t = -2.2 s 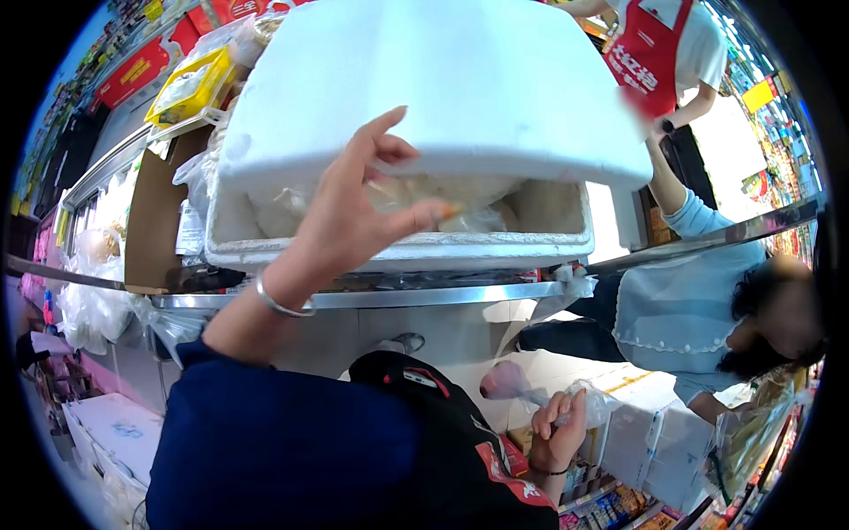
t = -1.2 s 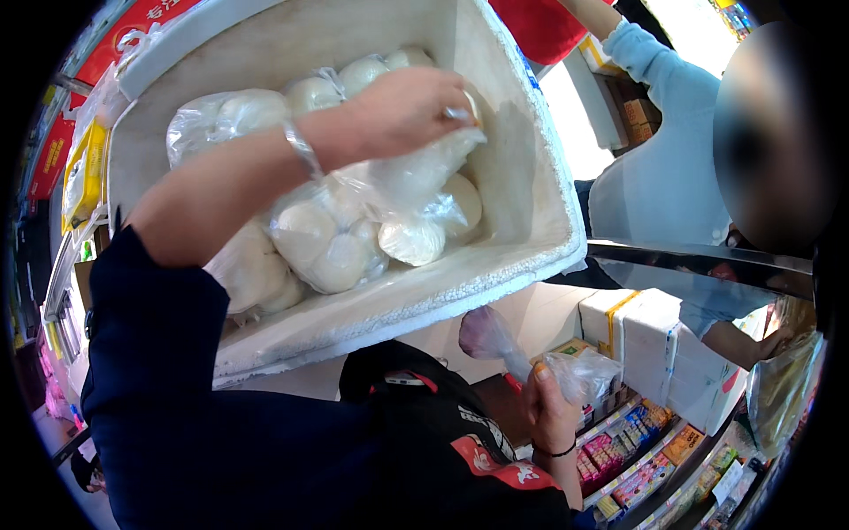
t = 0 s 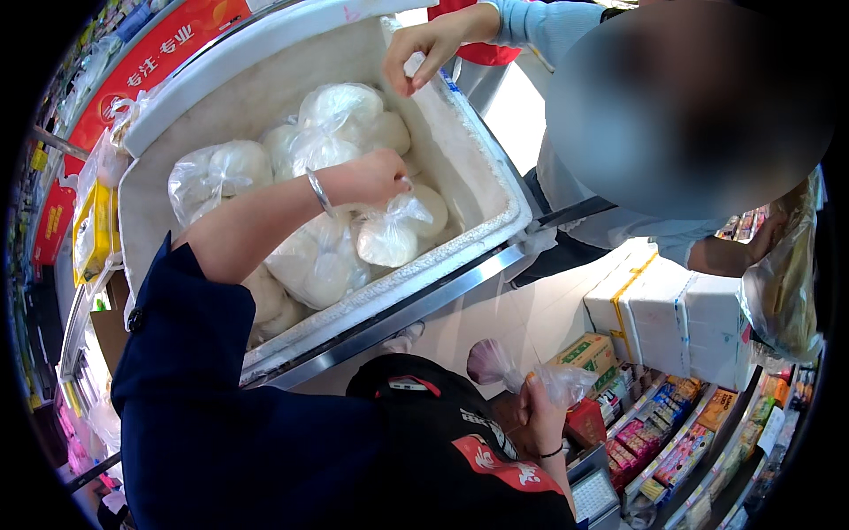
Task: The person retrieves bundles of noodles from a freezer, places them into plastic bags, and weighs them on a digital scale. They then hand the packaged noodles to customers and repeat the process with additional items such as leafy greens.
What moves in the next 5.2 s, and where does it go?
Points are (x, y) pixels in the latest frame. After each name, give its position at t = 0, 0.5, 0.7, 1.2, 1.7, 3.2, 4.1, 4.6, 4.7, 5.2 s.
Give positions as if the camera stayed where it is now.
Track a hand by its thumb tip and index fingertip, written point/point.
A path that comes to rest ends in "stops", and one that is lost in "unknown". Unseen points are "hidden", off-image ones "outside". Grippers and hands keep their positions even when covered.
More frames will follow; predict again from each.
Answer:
white foam box lid: (252, 46) (252, 46) (252, 46) (252, 46) (245, 43) (241, 87) (282, 181) (246, 133) (239, 141) (239, 155)
small clear bag of steamed buns: (401, 225) (403, 210) (411, 190) (444, 191) (672, 151) (672, 151) (672, 151) (672, 151) (672, 151) hidden
clear bag with a red onion: (504, 367) (508, 367) (508, 370) (475, 291) (478, 300) (556, 382) (660, 150) (660, 150) (660, 150) hidden
left hand: (404, 187)/(392, 195) (374, 124)/(377, 148) (382, 65)/(394, 102) (455, 71)/(448, 120) (279, 70)/(267, 19) (173, 226)/(151, 176) (233, 325)/(216, 285) (198, 290)/(169, 247) (195, 282)/(166, 238) (222, 308)/(199, 266)
right hand: (533, 375)/(530, 393) (535, 386)/(526, 405) (551, 378)/(537, 381) (523, 130)/(497, 159) (589, 220)/(578, 245) (658, 347)/(645, 356) (629, 370)/(625, 357) (549, 408)/(545, 404) (548, 400)/(543, 395) (532, 378)/(526, 375)

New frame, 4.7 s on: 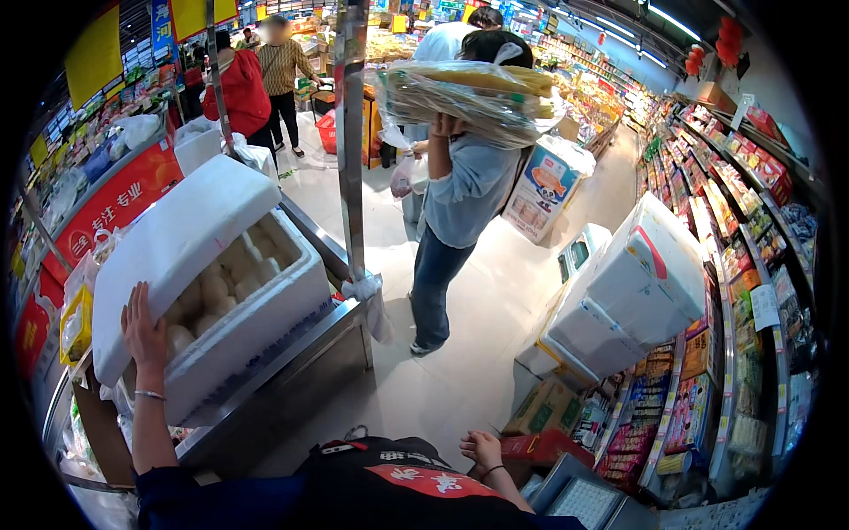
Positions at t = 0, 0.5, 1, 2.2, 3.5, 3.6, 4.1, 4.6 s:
white foam box lid: (179, 245) (184, 254) (194, 267) (188, 275) (200, 278) stops
left hand: (154, 322)/(143, 283) (167, 338)/(157, 302) (171, 356)/(161, 324) (101, 398)/(103, 392) (259, 333)/(254, 307) (305, 328)/(315, 310) (330, 339)/(332, 328) (294, 366)/(300, 362)
right hand: (473, 433)/(468, 432) (444, 417)/(439, 418) (393, 373)/(390, 374) (279, 233)/(294, 215) (288, 337)/(282, 322) (297, 354)/(291, 345) (361, 340)/(361, 342) (379, 343)/(376, 354)

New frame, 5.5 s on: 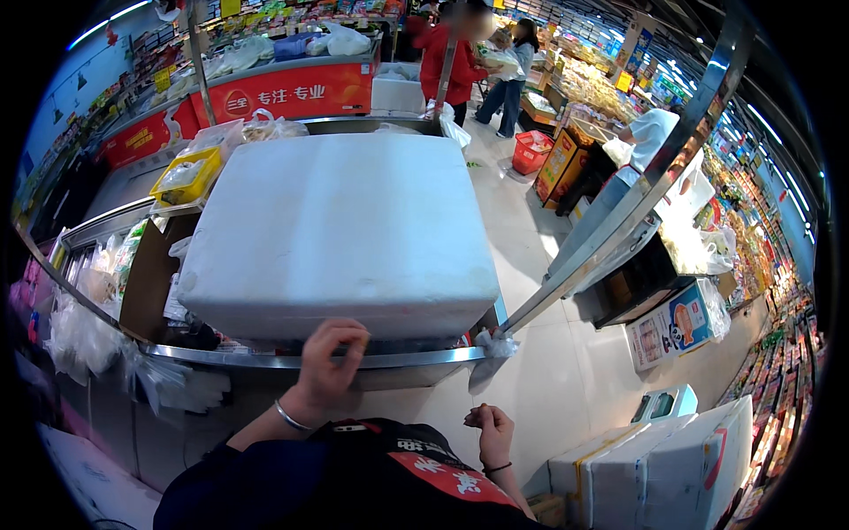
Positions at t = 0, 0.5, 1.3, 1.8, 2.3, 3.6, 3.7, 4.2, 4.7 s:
left hand: (358, 344)/(361, 338) (296, 334)/(294, 322) (462, 369)/(465, 384) (488, 390)/(481, 397) (437, 386)/(429, 393) (230, 347)/(242, 359) (221, 342)/(227, 357) (209, 343)/(204, 350) (230, 363)/(216, 373)
right hand: (484, 405)/(472, 410) (443, 317)/(466, 279) (416, 411)/(432, 368) (419, 432)/(455, 379) (380, 438)/(390, 384) (299, 295)/(304, 287) (280, 291)/(286, 278) (275, 292)/(280, 275) (276, 300)/(280, 280)

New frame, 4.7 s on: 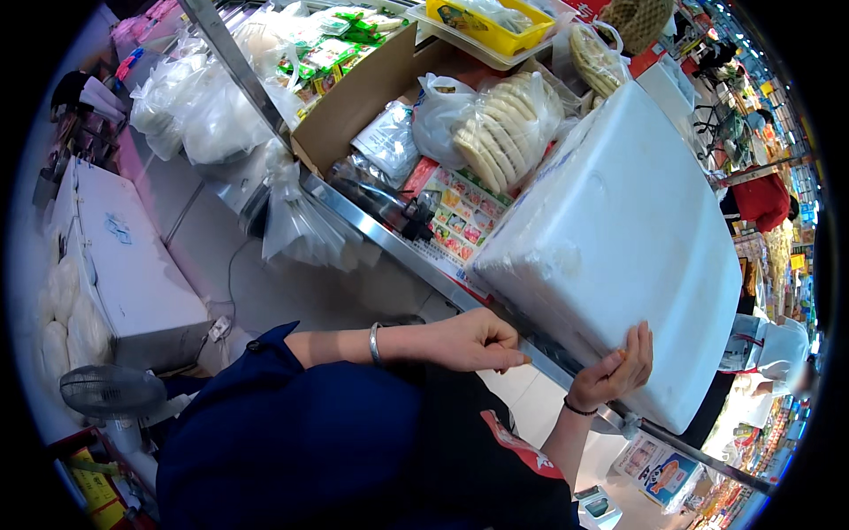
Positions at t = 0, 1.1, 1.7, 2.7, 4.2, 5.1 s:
water bottle with black cap: (382, 199) (400, 200) (350, 139) (356, 137) hidden (324, 135)
left hand: (519, 362)/(481, 352) (409, 171)/(396, 166) (306, 95)/(307, 77) (378, 108)/(378, 91) (374, 135)/(363, 86) (285, 289)/(277, 266)
right hand: (623, 351)/(634, 328) (608, 353)/(627, 335) (610, 354)/(628, 336) (610, 354)/(629, 333) (601, 354)/(622, 332) (596, 353)/(611, 335)

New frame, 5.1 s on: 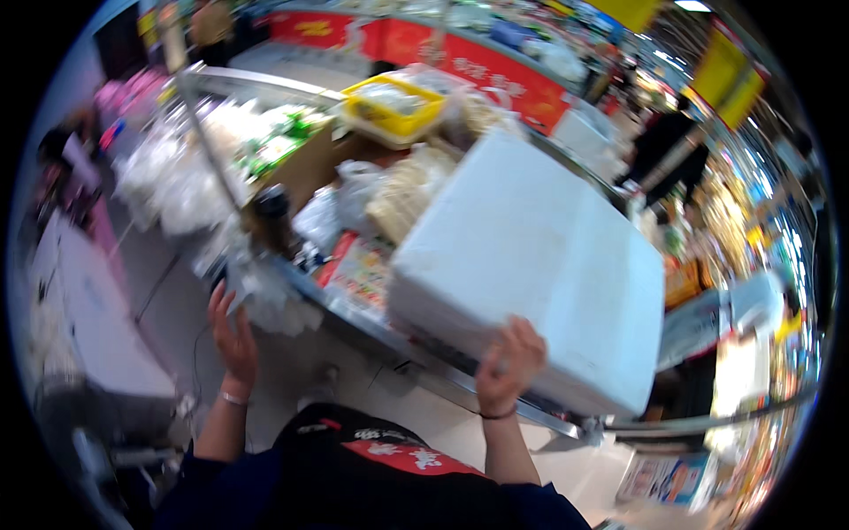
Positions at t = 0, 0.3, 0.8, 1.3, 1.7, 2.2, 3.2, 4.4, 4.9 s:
large round bagged stack of dough sheets: (192, 192) (192, 192) (207, 202) (199, 213) (210, 208) (184, 234) (160, 266) outside outside
large clear plastic bag: hidden (191, 203) (209, 203) (208, 221) (214, 218) (198, 214) (175, 205) (207, 453) (178, 508)
left hand: (241, 309)/(237, 291) (188, 231)/(183, 215) (195, 236)/(197, 232) (171, 215)/(167, 213) (185, 208)/(185, 219) (144, 236)/(161, 232) (128, 295)/(147, 290) outside outside
right hand: (499, 349)/(506, 328) (390, 348)/(383, 339) (183, 225)/(179, 219) (226, 201)/(247, 204) (223, 190)/(240, 196) (220, 217)/(219, 227) (166, 245)/(173, 239) (222, 430)/(222, 423) (176, 486)/(172, 477)

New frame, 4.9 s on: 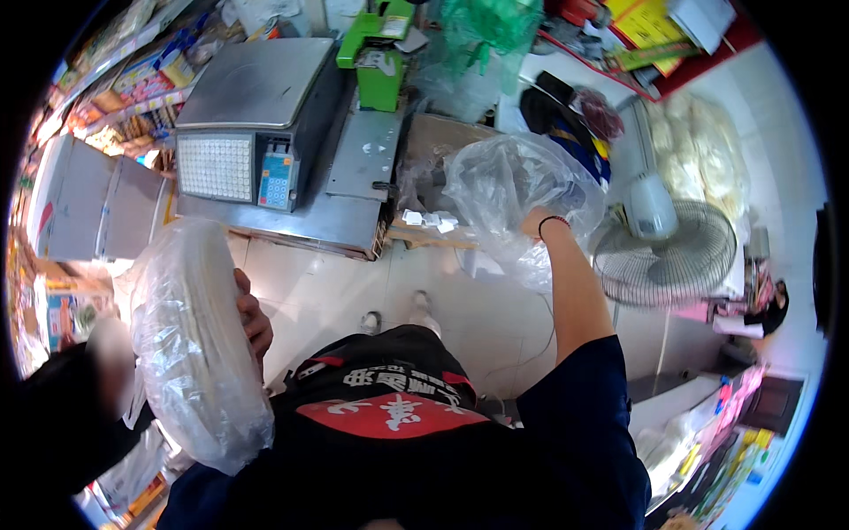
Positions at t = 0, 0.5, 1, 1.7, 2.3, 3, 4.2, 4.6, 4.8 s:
large round bagged stack of dough sheets: (199, 344) (244, 341) (328, 243) (286, 276) (298, 292) (280, 286) (236, 339) (272, 278) (351, 207)
large clear plastic bag: (520, 199) (486, 173) stops
left hand: (200, 306)/(241, 266) (212, 325)/(234, 273) (297, 291)/(275, 259) (178, 307)/(219, 258) (251, 331)/(264, 306) (241, 354)/(255, 321) (200, 371)/(196, 343) (243, 296)/(240, 279) (310, 211)/(310, 204)
right hand: (529, 229)/(536, 234) (414, 202)/(403, 192) (382, 236)/(363, 206) (309, 203)/(289, 198) (339, 282)/(331, 253) (334, 282)/(326, 232) (263, 342)/(252, 284) (271, 287)/(284, 213) (366, 158)/(368, 159)

